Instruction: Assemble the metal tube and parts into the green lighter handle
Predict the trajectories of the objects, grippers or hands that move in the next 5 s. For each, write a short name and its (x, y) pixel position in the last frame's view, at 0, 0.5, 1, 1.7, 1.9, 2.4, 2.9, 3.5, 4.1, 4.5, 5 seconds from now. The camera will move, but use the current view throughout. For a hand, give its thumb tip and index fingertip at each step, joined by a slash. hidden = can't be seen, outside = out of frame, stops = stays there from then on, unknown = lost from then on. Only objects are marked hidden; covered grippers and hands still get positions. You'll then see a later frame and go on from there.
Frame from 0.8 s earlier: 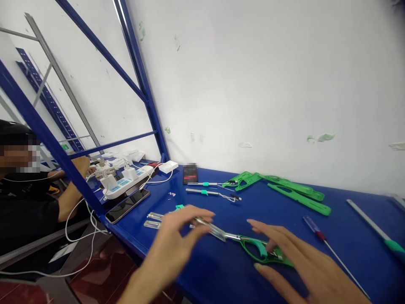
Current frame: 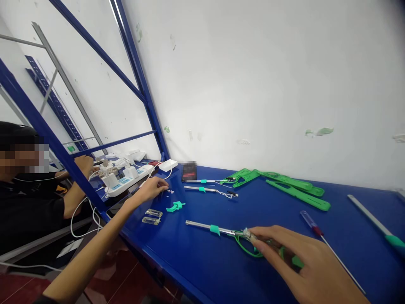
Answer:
clear lighter fuel tank: (263, 242) (263, 244) (262, 246) (262, 247) (262, 247) (261, 248) (263, 244) (263, 240) (260, 245) (259, 248) (258, 251)
tiny white lighter part: (168, 193) (168, 193) (168, 193) (168, 193) (170, 191) (171, 191) (168, 183) (193, 202) (238, 239) (238, 243) (237, 243)
right hand: (254, 237)/(245, 237) (256, 237)/(245, 240) (255, 238)/(245, 240) (255, 239)/(244, 241) (255, 240)/(244, 241) (247, 243)/(245, 236) (255, 237)/(244, 239) (251, 231)/(242, 232) (252, 242)/(242, 243) (252, 247)/(242, 248) (250, 250)/(241, 251)

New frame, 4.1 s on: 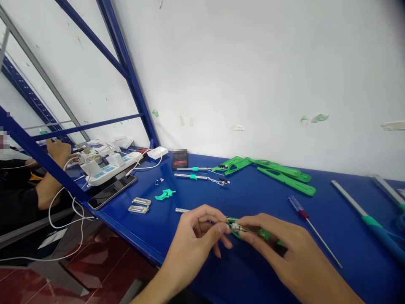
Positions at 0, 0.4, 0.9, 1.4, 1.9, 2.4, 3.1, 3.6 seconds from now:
clear lighter fuel tank: (249, 231) (248, 234) (247, 237) (246, 239) (246, 241) (243, 250) (243, 254) (241, 247)
tiny white lighter part: (227, 226) (227, 230) (226, 231) (226, 233) (226, 237) (229, 248) hidden hidden
left hand: (229, 221)/(228, 223) (231, 220)/(225, 226) (237, 222)/(210, 228) (242, 227)/(220, 229) (237, 228)/(209, 237) (236, 233)/(208, 257) (245, 248)/(208, 269) (245, 239)/(218, 263)
right hand: (242, 228)/(231, 230) (240, 233)/(231, 234) (238, 236)/(229, 238) (237, 236)/(230, 237) (237, 237)/(229, 241) (241, 241)/(236, 257) (246, 242)/(242, 264) (243, 236)/(238, 252)

